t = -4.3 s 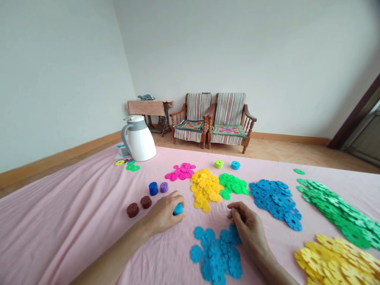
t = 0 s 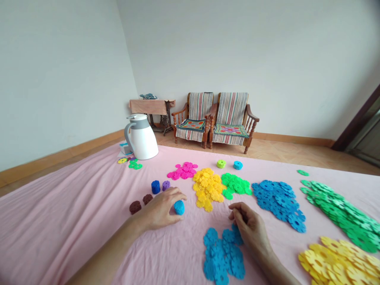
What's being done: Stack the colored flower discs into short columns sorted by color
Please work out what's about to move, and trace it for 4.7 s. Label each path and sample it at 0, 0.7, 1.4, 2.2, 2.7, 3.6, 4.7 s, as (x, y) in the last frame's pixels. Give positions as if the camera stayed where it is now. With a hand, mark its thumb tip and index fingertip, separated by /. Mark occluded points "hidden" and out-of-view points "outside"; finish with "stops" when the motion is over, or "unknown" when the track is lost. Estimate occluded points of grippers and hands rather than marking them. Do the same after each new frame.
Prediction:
short stack of light blue flower discs: (179, 207) (180, 209) (167, 203) (159, 201) stops
small pile of light blue flower discs: (223, 254) (223, 254) (223, 254) (221, 255) (217, 255) (210, 254) (210, 254)
left hand: (180, 216)/(188, 203) (179, 213)/(194, 204) (164, 206)/(178, 202) (199, 249)/(206, 236) (166, 197)/(172, 196) (144, 221)/(149, 215) (169, 239)/(175, 238)
right hand: (233, 210)/(230, 209) (233, 210)/(229, 210) (233, 210)/(230, 211) (234, 237)/(232, 206) unknown

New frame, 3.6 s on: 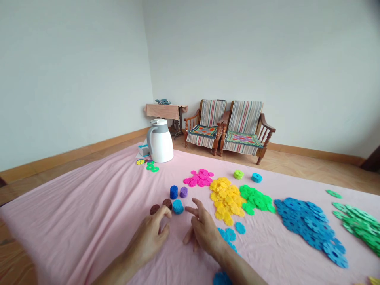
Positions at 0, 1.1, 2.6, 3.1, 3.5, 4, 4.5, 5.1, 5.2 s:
small pile of light blue flower discs: (227, 241) (227, 241) (227, 241) (227, 241) (227, 241) (227, 241) (241, 276) (240, 273) (238, 272)
light blue flower disc: hidden (221, 235) (221, 235) (222, 239) (213, 233) (194, 234) (195, 237) (195, 237) hidden
light blue flower disc: hidden hidden hidden hidden hidden hidden hidden (236, 263) (224, 251)
left hand: (165, 225)/(170, 220) (192, 248)/(199, 248) (195, 243)/(198, 232) (227, 254)/(234, 241) (214, 245)/(216, 235) (191, 238)/(195, 234) outside/(249, 273) (238, 283)/(243, 266) (223, 261)/(227, 247)
right hand: (192, 220)/(192, 199) (260, 211)/(256, 208) (259, 212)/(255, 210) stops

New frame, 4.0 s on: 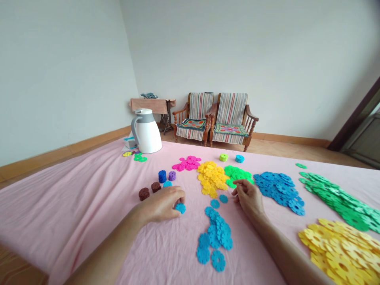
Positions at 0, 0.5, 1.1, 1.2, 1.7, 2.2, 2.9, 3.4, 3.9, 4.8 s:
light blue flower disc: hidden hidden (215, 222) (206, 215) (181, 207) (181, 205) hidden hidden hidden hidden
light blue flower disc: (210, 211) (210, 211) (210, 211) (210, 211) (210, 211) (210, 211) (202, 210) (181, 208) (181, 203) hidden
light blue flower disc: (204, 240) (204, 240) (204, 240) (204, 240) (204, 240) (204, 240) (204, 240) (204, 240) (204, 239) (181, 206)
left hand: (178, 212)/(182, 208) (223, 250)/(227, 228) (218, 237)/(222, 224) (205, 223)/(208, 212) (179, 211)/(182, 207) (191, 209)/(194, 205) (200, 218)/(203, 208) (178, 211)/(182, 206) (208, 257)/(206, 235) (180, 210)/(183, 206)

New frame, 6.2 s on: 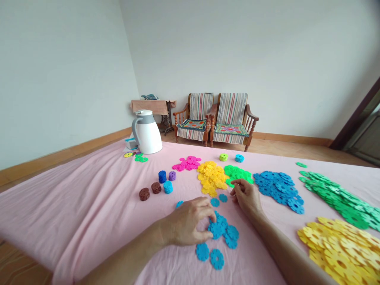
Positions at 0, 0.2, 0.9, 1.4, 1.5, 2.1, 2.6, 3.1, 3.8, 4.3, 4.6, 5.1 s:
light blue flower disc: (214, 229) (213, 229) (183, 196) (181, 205) (181, 205) (181, 205) hidden hidden hidden hidden hidden hidden
light blue flower disc: hidden hidden (214, 229) (214, 229) (214, 229) (214, 230) (180, 203) (180, 205) (181, 206) (181, 206) (181, 206) hidden
light blue flower disc: hidden hidden hidden hidden hidden hidden (214, 229) (214, 229) (214, 229) (214, 229) (214, 229) (201, 207)
left hand: (213, 239)/(218, 229) (217, 247)/(222, 228) (181, 202)/(186, 196) (181, 209)/(184, 202) (186, 209)/(189, 201) (214, 241)/(217, 231) (178, 205)/(182, 199) (178, 212)/(185, 203) (179, 213)/(185, 210) (212, 234)/(211, 221) (217, 244)/(217, 228) (201, 216)/(205, 207)

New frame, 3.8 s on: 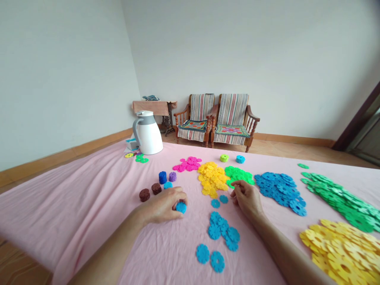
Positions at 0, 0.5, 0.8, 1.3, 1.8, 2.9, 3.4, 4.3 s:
light blue flower disc: (214, 231) (214, 231) (214, 230) (202, 209) (181, 207) (181, 206) hidden hidden
light blue flower disc: hidden hidden hidden (212, 232) (212, 232) (209, 231) (182, 197) (179, 204)
left hand: (180, 214)/(186, 211) (212, 236)/(211, 222) (217, 246)/(217, 229) (201, 218)/(206, 209) (179, 209)/(184, 203) (209, 240)/(212, 229) (182, 203)/(185, 197) (212, 223)/(218, 214)

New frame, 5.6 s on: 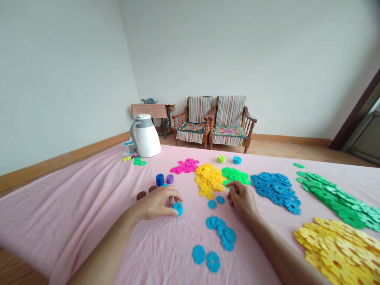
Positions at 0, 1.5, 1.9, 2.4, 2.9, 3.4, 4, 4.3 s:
light blue flower disc: (214, 222) (178, 204) (177, 206) (177, 206) hidden hidden hidden hidden
light blue flower disc: (210, 223) (210, 223) (210, 223) (210, 223) (194, 205) (177, 206) hidden hidden
left hand: (179, 212)/(184, 204) (178, 209)/(180, 202) (181, 207)/(183, 201) (213, 234)/(217, 221) (194, 212)/(196, 206) (175, 210)/(179, 204) (179, 219)/(187, 208) (183, 219)/(186, 213)

